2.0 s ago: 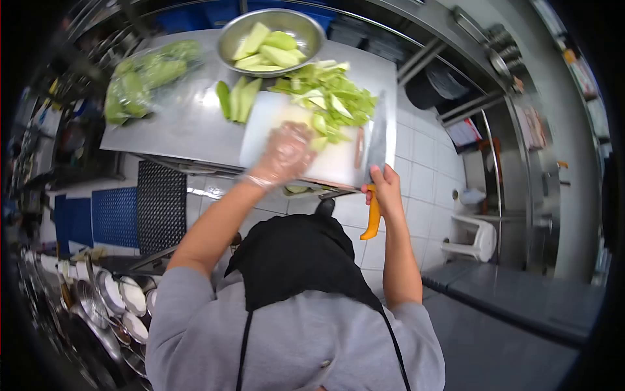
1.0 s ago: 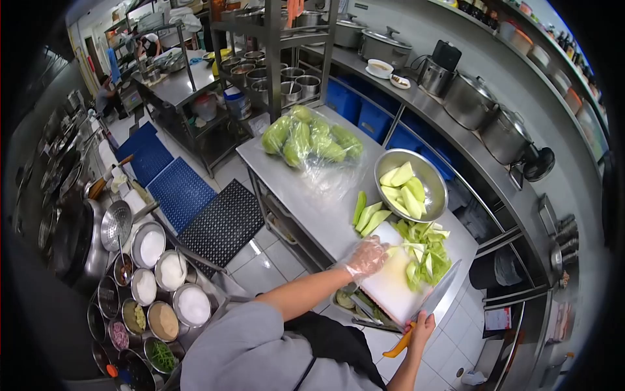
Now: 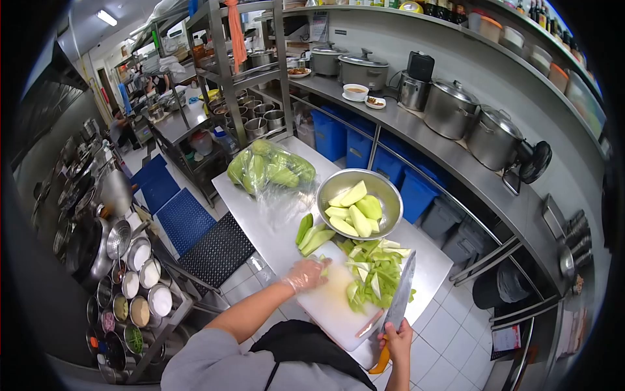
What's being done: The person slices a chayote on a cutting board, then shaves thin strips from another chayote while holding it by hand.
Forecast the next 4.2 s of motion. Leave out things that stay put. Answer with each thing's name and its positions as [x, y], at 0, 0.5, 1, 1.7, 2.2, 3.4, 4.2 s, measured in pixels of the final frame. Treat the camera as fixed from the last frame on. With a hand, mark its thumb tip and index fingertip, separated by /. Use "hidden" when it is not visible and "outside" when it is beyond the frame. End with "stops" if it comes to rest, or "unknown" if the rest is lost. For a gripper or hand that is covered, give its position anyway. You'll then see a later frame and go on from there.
chef's knife with orange handle: [397, 309] [388, 321] [367, 305] [387, 308] [402, 310] [369, 317] [338, 303]
green chayote wedge: [323, 266] [322, 272] hidden hidden hidden [322, 275] [337, 269]
left hand: [325, 279]/[328, 258] [326, 283]/[323, 259] [314, 277]/[318, 254] [312, 270]/[315, 256] [309, 271]/[311, 250] [318, 256]/[322, 258] [329, 248]/[341, 253]
right hand: [387, 322]/[388, 321] [377, 335]/[381, 334] [363, 328]/[369, 325] [403, 307]/[418, 307] [392, 317]/[406, 319] [358, 313]/[365, 306] [341, 326]/[366, 302]

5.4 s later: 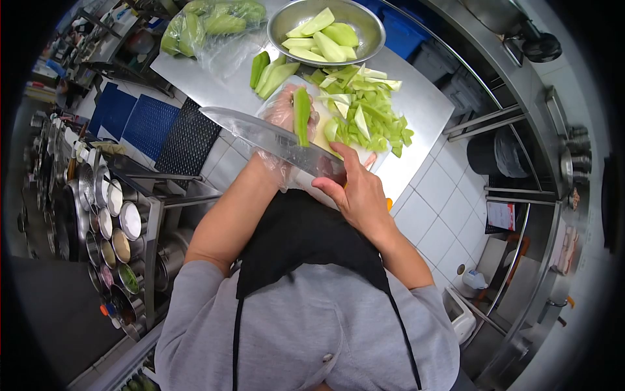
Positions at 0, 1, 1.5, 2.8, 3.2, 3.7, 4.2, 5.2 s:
chef's knife with orange handle: [298, 152] [305, 124] [343, 146] [288, 159] [288, 156] [287, 146] [292, 134] [298, 144]
green chayote wedge: [302, 115] [313, 132] [315, 146] [298, 114] [294, 115] [294, 120] [302, 132] [303, 133]
left hand: [294, 83]/[307, 88] [301, 93]/[314, 95] [314, 114]/[324, 123] [295, 80]/[306, 85] [289, 80]/[298, 85] [285, 85]/[295, 90] [293, 96]/[305, 97] [292, 107]/[307, 108]
right hand: [313, 182]/[338, 144] [316, 159]/[342, 128] [339, 120]/[335, 123] [311, 192]/[337, 149] [306, 189]/[334, 149] [306, 179]/[334, 143] [309, 166]/[336, 137] [311, 177]/[342, 144]

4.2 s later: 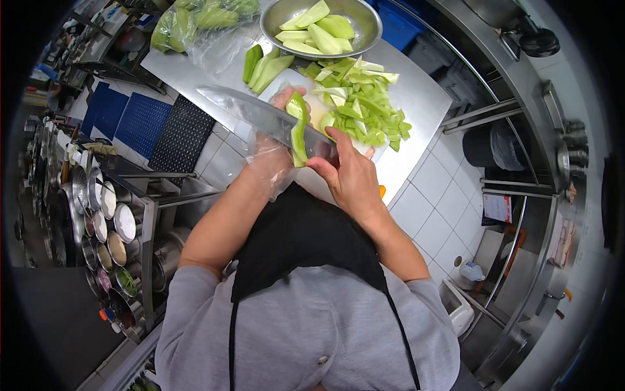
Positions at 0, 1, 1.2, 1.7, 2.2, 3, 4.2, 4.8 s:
chef's knife with orange handle: [288, 130] [294, 140] [296, 138] [297, 130] [298, 118] [292, 124] [298, 161] [301, 158]
green chayote wedge: [298, 127] [299, 129] [300, 124] [304, 144] [304, 150] [308, 159] [280, 103] [279, 102]
left hand: [288, 90]/[301, 91] [288, 102]/[303, 102] [287, 97]/[302, 97] [296, 102]/[310, 101] [300, 105]/[310, 102] [303, 108]/[311, 109] [261, 72]/[286, 73] [259, 68]/[282, 71]
right hand: [307, 164]/[334, 132] [309, 174]/[339, 139] [313, 172]/[343, 141] [311, 165]/[342, 134] [308, 157]/[341, 127] [308, 159]/[340, 125] [322, 196]/[348, 158] [323, 193]/[348, 158]

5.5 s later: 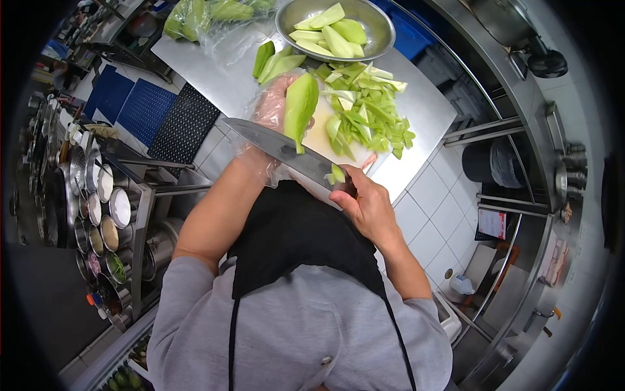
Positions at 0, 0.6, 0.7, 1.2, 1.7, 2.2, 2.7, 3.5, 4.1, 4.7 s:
chef's knife with orange handle: [308, 163] [310, 156] [309, 155] [307, 147] [309, 144] [317, 129] [317, 139] [319, 131] [330, 118] [326, 129]
green chayote wedge: [300, 109] [298, 112] [298, 113] [297, 117] [305, 135] [308, 151] [305, 138] [311, 131] [316, 140] [307, 131]
left hand: [294, 75]/[309, 86] [289, 80]/[306, 82] [287, 80]/[304, 82] [288, 83]/[300, 82] [297, 99]/[307, 95] [302, 105]/[315, 106] [292, 95]/[308, 96] [301, 96]/[312, 97] [306, 105]/[320, 112] [306, 101]/[313, 104]
right hand: [328, 196]/[344, 167] [326, 190]/[350, 162] [327, 188]/[349, 160] [322, 180]/[349, 152] [324, 175]/[351, 148] [329, 161]/[354, 141] [329, 172]/[355, 153] [330, 165]/[358, 147] [340, 151]/[355, 146] [338, 157]/[352, 162]

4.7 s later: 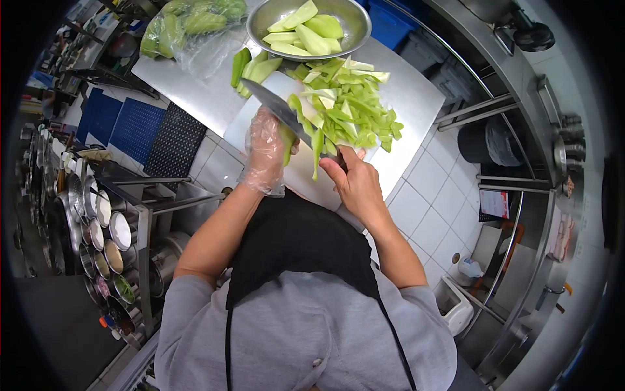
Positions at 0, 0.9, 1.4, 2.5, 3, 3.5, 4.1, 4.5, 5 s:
chef's knife with orange handle: [307, 132] [300, 147] [298, 150] [305, 145] [304, 142] [308, 134] [315, 133] [320, 134] [354, 131]
green chayote wedge: [287, 137] [277, 104] [265, 94] [267, 98] [269, 104] [281, 115] [290, 121] [289, 127] [293, 133]
left hand: [282, 108]/[289, 109] [247, 80]/[275, 72] [229, 71]/[256, 63] [237, 76]/[261, 67] [238, 79]/[262, 69] [249, 85]/[270, 74] [263, 92]/[286, 85] [265, 94]/[284, 87] [277, 103]/[296, 108]
right hand: [321, 160]/[337, 162] [323, 180]/[338, 165] [321, 189]/[347, 158] [325, 180]/[344, 159] [325, 178]/[346, 154] [329, 170]/[352, 145] [334, 166]/[354, 157] [340, 162]/[355, 161] [361, 154]/[380, 156]

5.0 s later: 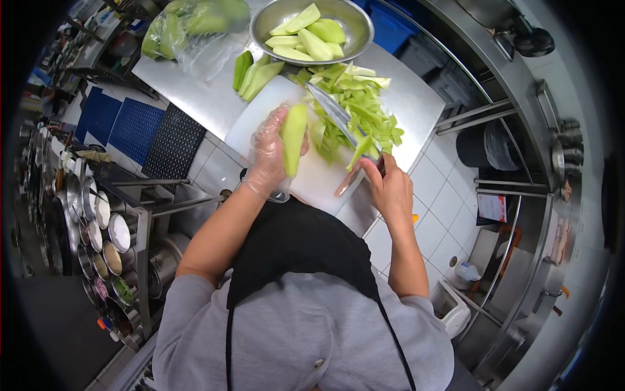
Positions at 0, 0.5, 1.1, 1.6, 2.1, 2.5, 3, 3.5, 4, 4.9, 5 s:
chef's knife with orange handle: [355, 137] [362, 141] [389, 151] [411, 170] [336, 170] [352, 152] [350, 161] [363, 150] [329, 142] [267, 173] [270, 170]
green chayote wedge: [294, 138] [289, 42] [324, 46] stops
green chayote wedge: [263, 79] [263, 79] [263, 79] [263, 79] [268, 72] [270, 71] [272, 72] [262, 99] [262, 109] [277, 111] [278, 112]
left hand: [280, 108]/[299, 114] [265, 20]/[288, 20] [372, 146]/[378, 118] [325, 104]/[327, 97] [259, 85]/[253, 70] [262, 80]/[256, 69] [265, 84]/[258, 72] [268, 100]/[262, 81] [264, 83]/[269, 90] [268, 80]/[301, 82] [268, 81]/[300, 84]
right hand: [362, 160]/[381, 162] [366, 164]/[396, 156] [381, 161]/[414, 134] [413, 191]/[434, 180] [354, 189]/[360, 192] [367, 170]/[374, 177] [367, 182]/[370, 188] [368, 174]/[370, 166] [327, 168]/[329, 149] [290, 209]/[318, 146] [289, 206]/[317, 146]

